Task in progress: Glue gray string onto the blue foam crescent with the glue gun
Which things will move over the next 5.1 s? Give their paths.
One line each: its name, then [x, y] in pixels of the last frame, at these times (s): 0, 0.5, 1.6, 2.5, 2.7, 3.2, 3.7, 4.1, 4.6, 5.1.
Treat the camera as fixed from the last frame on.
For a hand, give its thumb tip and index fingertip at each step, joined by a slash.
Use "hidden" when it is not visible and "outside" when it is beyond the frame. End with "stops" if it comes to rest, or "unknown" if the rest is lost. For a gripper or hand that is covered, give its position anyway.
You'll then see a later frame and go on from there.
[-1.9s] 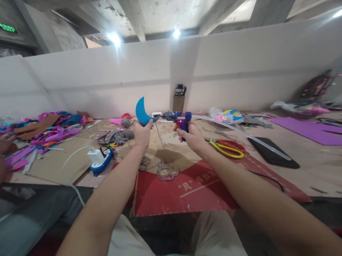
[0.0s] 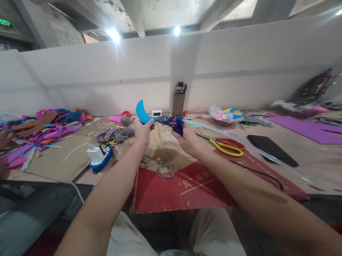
blue foam crescent: [141, 113] [143, 113] [145, 112] [160, 115] [161, 115] [158, 114] [157, 114] [154, 114] [160, 116] [165, 117]
dark blue glue gun: [174, 122] [175, 122] hidden [181, 138] stops
left hand: [154, 118]/[150, 120] [155, 119]/[152, 120] [158, 119]/[154, 120] [170, 126]/[167, 125] [172, 126]/[168, 125] [170, 124]/[168, 124] [170, 124]/[166, 123] [167, 123]/[162, 123] [168, 126]/[165, 127] [173, 128]/[170, 128]

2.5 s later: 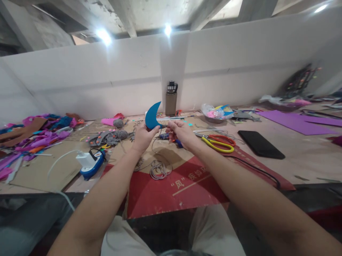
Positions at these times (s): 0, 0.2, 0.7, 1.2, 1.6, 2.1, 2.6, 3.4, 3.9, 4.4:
blue foam crescent: [151, 117] [151, 117] [149, 116] [148, 116] [145, 116] [151, 117] [156, 118] [155, 133] [154, 128] [156, 130]
left hand: [161, 127]/[158, 126] [162, 127]/[160, 126] [161, 126]/[159, 125] [161, 125]/[158, 124] [158, 124]/[154, 124] [160, 127]/[157, 129] [164, 130]/[161, 129] [163, 133]/[163, 131] [154, 120]/[159, 127] [159, 127]/[158, 130]
right hand: [167, 121]/[168, 128] [166, 123]/[168, 128] [171, 117]/[168, 124] [172, 118]/[169, 124] [159, 132]/[163, 127] [164, 127]/[162, 130] [167, 125]/[167, 128] [166, 131]/[171, 133] [168, 129]/[170, 130] [169, 128]/[171, 129]

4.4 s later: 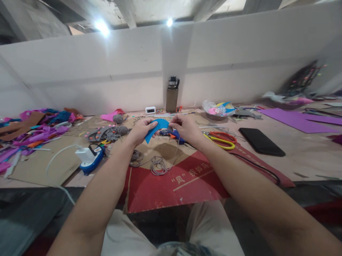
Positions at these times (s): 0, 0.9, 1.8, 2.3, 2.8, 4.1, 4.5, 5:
blue foam crescent: [157, 126] [155, 122] [154, 115] [153, 109] [147, 107] [137, 97] [140, 104] [141, 107]
dark blue glue gun: [173, 134] [173, 134] [173, 134] [173, 134] [173, 134] [168, 131] [176, 110] [170, 114]
left hand: [159, 122]/[158, 125] [150, 113]/[156, 119] [170, 124]/[169, 128] [167, 122]/[165, 122] [161, 119]/[159, 120] [151, 110]/[150, 114] [152, 116]/[151, 120] [152, 119]/[151, 124]
right hand: [169, 124]/[172, 125] [170, 122]/[172, 123] [169, 121]/[171, 122] [169, 120]/[169, 121] [165, 125]/[164, 128] [168, 133]/[173, 133] [175, 121]/[176, 117] [168, 125]/[168, 126]

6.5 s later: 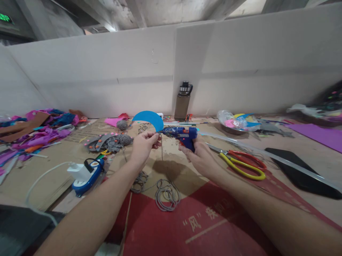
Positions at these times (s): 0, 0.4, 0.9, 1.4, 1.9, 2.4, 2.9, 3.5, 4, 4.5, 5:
blue foam crescent: [150, 116] [149, 116] [151, 116] [148, 115] [147, 114] [156, 119] [165, 125] [162, 123] [163, 124] [166, 124] [173, 126]
dark blue glue gun: [183, 133] [184, 133] [184, 133] [185, 133] [186, 132] [185, 141] [183, 142] [180, 146] stops
left hand: [161, 133]/[160, 136] [161, 133]/[159, 136] [162, 134]/[161, 137] [161, 132]/[159, 136] [160, 131]/[158, 134] [166, 136]/[163, 137] [169, 140]/[169, 141] [175, 141]/[171, 142] [174, 141]/[171, 142] [176, 141]/[175, 143] [179, 144]/[176, 143]
right hand: [180, 145]/[185, 152] [181, 144]/[183, 149] [181, 145]/[185, 151] [182, 145]/[182, 144] [183, 143]/[183, 143] [186, 147]/[190, 148] [171, 144]/[173, 139] [179, 141]/[179, 143] stops

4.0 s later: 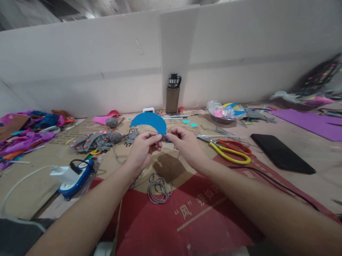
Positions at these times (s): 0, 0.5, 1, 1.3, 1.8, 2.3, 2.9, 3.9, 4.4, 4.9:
blue foam crescent: [150, 118] [153, 118] [160, 120] [172, 118] [174, 122] [178, 123] [180, 123] [182, 123] [179, 124] [167, 115]
left hand: [162, 135]/[159, 137] [164, 135]/[164, 137] [167, 138]/[165, 137] [167, 137]/[166, 137] [164, 136]/[162, 137] [166, 138]/[165, 138] [172, 143]/[167, 138] [171, 141]/[172, 140] [165, 136]/[164, 139] [155, 132]/[157, 133]

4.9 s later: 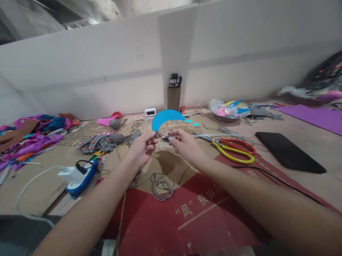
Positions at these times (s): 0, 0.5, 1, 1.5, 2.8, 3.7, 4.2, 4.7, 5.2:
blue foam crescent: [167, 115] [166, 115] [152, 110] [142, 107] [157, 116] [156, 116] [154, 116] [158, 118] [158, 117]
dark blue glue gun: [168, 139] [168, 139] [176, 140] [179, 132] [171, 126] stops
left hand: [156, 133]/[157, 133] [155, 130]/[155, 131] [143, 125]/[144, 126] [135, 123]/[135, 124] [149, 128]/[149, 130] [149, 128]/[149, 131] [149, 127]/[148, 129] [151, 129]/[149, 132] [150, 129]/[150, 132]
right hand: [169, 138]/[168, 136] [167, 145]/[166, 151] [180, 146]/[184, 141] [181, 141]/[181, 140] [172, 137]/[171, 132] [172, 138]/[171, 134] [173, 138]/[172, 132] [171, 139]/[169, 135] [171, 139]/[170, 135]

